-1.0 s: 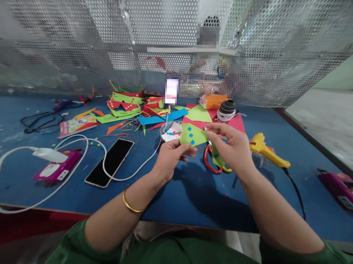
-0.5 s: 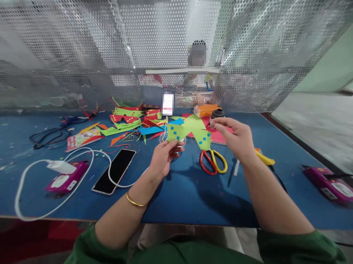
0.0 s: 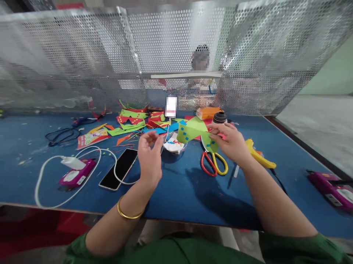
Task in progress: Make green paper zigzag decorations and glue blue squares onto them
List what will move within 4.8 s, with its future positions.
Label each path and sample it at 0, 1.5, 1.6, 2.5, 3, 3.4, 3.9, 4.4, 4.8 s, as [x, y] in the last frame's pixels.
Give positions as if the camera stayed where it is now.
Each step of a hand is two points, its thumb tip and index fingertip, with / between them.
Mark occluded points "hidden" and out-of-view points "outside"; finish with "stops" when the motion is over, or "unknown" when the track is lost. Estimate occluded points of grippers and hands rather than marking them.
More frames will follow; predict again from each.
green paper zigzag with blue squares: [197, 131] [133, 115] [134, 115] [131, 117] stops
green paper triangle: [194, 119] [194, 119] [194, 119] [194, 119] [194, 119] [194, 119] [198, 123] [198, 107] [204, 135]
left hand: [166, 134]/[163, 131] [129, 116]/[131, 114] [127, 115]/[130, 112] [126, 109]/[129, 108] [159, 115]/[160, 116] [188, 126]/[187, 124] [193, 120]/[190, 118] [199, 107]/[193, 106] [192, 129]/[184, 132]
right hand: [210, 135]/[205, 129] [198, 156]/[196, 153] [198, 157]/[196, 154] [195, 157]/[193, 157] [196, 157]/[195, 157] [197, 158]/[194, 160] [198, 156]/[196, 161] [205, 151]/[201, 153] [213, 152]/[209, 141]

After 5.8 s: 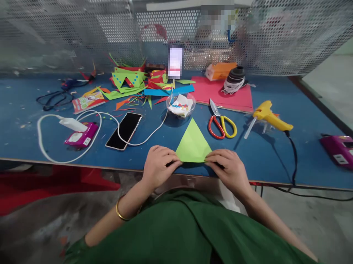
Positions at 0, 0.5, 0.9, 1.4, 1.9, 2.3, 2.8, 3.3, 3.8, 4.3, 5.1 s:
green paper triangle: [193, 144] [194, 144] [195, 144] [195, 144] [195, 143] [196, 143] [195, 144] [193, 144] [202, 121] [187, 119] [178, 112]
left hand: [182, 160]/[181, 164] [177, 155]/[176, 160] [176, 154]/[174, 159] [176, 154]/[172, 155] [189, 170]/[195, 157] [192, 174]/[194, 158] [174, 171]/[179, 159] [176, 158]/[176, 157] [179, 99]/[179, 91] [190, 106]/[189, 108] [184, 105]/[180, 104]
right hand: [207, 161]/[205, 162] [210, 157]/[210, 160] [212, 156]/[216, 160] [212, 157]/[218, 160] [219, 157]/[221, 155] [197, 175]/[193, 158] [215, 175]/[213, 160] [208, 163]/[206, 164] [238, 110]/[231, 118] [216, 107]/[213, 110] [210, 125]/[214, 120]

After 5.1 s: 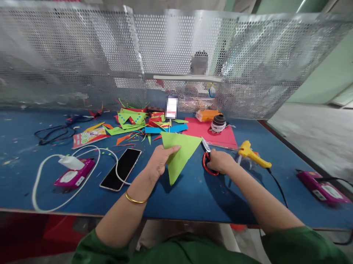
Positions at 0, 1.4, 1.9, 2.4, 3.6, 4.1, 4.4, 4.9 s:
green paper triangle: [179, 153] [186, 166] [185, 169] [169, 150] [162, 153] stops
scissors with red and yellow handles: [209, 154] [213, 155] [211, 155] [214, 142] [210, 165] stops
left hand: [184, 148]/[181, 145] [189, 152]/[187, 155] [188, 152]/[186, 154] [175, 145]/[173, 143] [168, 148]/[166, 144] stops
right hand: [206, 161]/[209, 156] [199, 161]/[199, 151] [199, 162]/[197, 151] [210, 146]/[202, 140] [215, 171]/[203, 172] [212, 168]/[197, 167] [210, 167]/[197, 168] [203, 168]/[199, 171]

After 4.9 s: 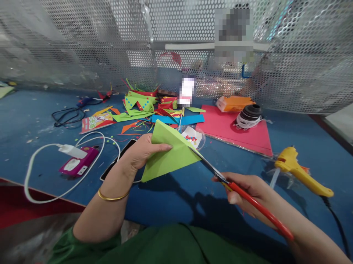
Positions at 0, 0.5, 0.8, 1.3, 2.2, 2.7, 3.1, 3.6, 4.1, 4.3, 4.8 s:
green paper triangle: [168, 154] [167, 156] [165, 155] [173, 159] [172, 161] [176, 165] [177, 165] [175, 165] [174, 165] [177, 165] [177, 173]
scissors with red and yellow handles: [232, 186] [229, 190] [230, 189] [228, 188] [226, 189] [224, 188] stops
left hand: [173, 149]/[172, 143] [172, 148]/[171, 142] [171, 145]/[170, 140] [178, 153]/[176, 146] [178, 153]/[176, 146] [183, 157]/[181, 152] [183, 157]/[181, 151] [179, 145]/[178, 145] [178, 146]/[177, 145] [181, 148]/[179, 147] [186, 153]/[184, 152]
right hand: [221, 195]/[213, 186] [226, 220]/[209, 185] [224, 207]/[212, 190] [229, 215]/[216, 198] [239, 217]/[213, 195] [238, 214]/[217, 199] [229, 210]/[209, 192] [226, 210]/[211, 194] [239, 215]/[216, 198] [222, 208]/[220, 202] [219, 203]/[217, 203]

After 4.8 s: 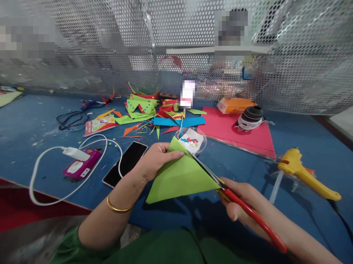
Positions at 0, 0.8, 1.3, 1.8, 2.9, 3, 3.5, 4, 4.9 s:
green paper triangle: [179, 175] [162, 166] [168, 170] [181, 185] [184, 189] [184, 190] [185, 188] [187, 191] [187, 187]
narrow green paper strip: hidden hidden hidden [200, 157] [202, 161] [202, 161] [204, 163] [208, 162] [209, 162]
left hand: [187, 155]/[185, 154] [183, 151]/[183, 152] [190, 157]/[188, 154] [188, 158]/[187, 153] [189, 156]/[187, 161] [189, 156]/[188, 161] [189, 155]/[187, 160] [192, 161]/[189, 165] [190, 157]/[186, 166]
right hand: [222, 206]/[220, 205] [221, 216]/[221, 206] [214, 214]/[227, 205] [212, 210]/[219, 204] [209, 207]/[220, 200] [209, 207]/[219, 200] [210, 207]/[223, 204] [226, 215]/[220, 204] [211, 216]/[222, 201]

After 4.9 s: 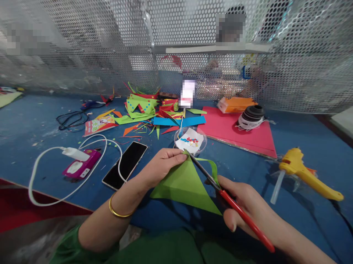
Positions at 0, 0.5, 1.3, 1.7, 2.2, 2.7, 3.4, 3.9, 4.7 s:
green paper triangle: [186, 188] [187, 189] [189, 185] [179, 181] [188, 176] [241, 157] [251, 152] [242, 151] [218, 163]
scissors with red and yellow handles: [222, 193] [223, 193] [241, 179] [229, 158] [229, 166] stops
narrow green paper strip: [210, 162] [210, 162] [200, 184] [195, 198] [195, 198] [194, 192] [199, 187] hidden hidden
left hand: [189, 157]/[186, 166] [191, 159]/[187, 167] [191, 164]/[191, 166] [183, 151]/[183, 151] [191, 155]/[191, 158] [184, 188]/[188, 182] [185, 179]/[187, 181] [161, 101]/[158, 98] [224, 170]/[210, 160]
right hand: [211, 218]/[222, 202] [210, 211]/[222, 204] [218, 188]/[223, 170] [227, 158]/[230, 153] [208, 165]/[208, 162] [259, 160]/[255, 154] [265, 157]/[264, 155] [256, 156]/[254, 153] [241, 178]/[233, 170]

